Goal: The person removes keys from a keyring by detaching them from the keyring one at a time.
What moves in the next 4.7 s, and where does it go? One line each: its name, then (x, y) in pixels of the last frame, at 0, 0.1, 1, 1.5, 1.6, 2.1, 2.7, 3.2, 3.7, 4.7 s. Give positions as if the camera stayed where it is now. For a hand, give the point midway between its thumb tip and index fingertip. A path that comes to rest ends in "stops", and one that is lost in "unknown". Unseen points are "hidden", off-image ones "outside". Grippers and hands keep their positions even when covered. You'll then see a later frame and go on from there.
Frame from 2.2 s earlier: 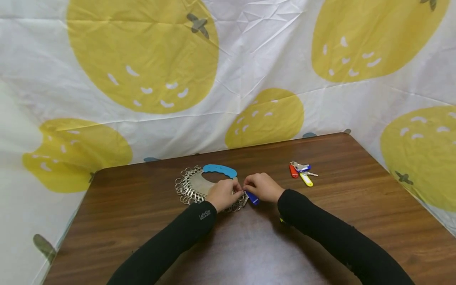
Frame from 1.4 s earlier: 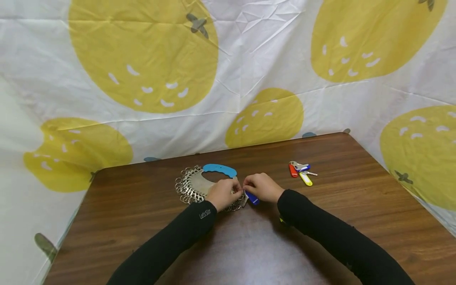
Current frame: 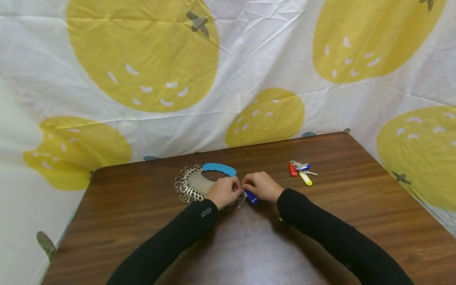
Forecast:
key with blue tag: (252, 197) (251, 197) (251, 197) (251, 197) (251, 197) (258, 188) (290, 186) (292, 185) stops
right hand: (238, 184) (238, 184) (238, 184) (238, 184) (238, 184) (247, 176) (274, 177) (256, 183) (250, 189) (247, 185)

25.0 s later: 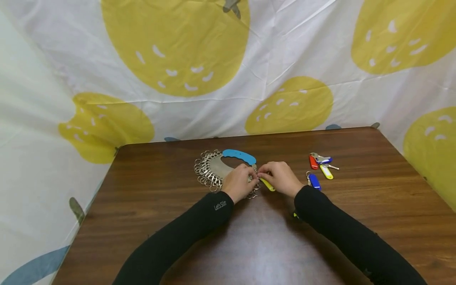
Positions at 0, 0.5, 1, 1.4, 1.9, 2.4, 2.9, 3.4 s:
key with yellow tag: (267, 184) (269, 185) (278, 186) (281, 190) (288, 190) (313, 183) (314, 181) (315, 179)
left hand: (252, 178) (253, 179) (254, 181) (254, 181) (253, 180) (253, 181) (236, 179) (237, 179)
right hand: (252, 172) (254, 172) (261, 173) (268, 177) (275, 178) (297, 173) (294, 164) (244, 178)

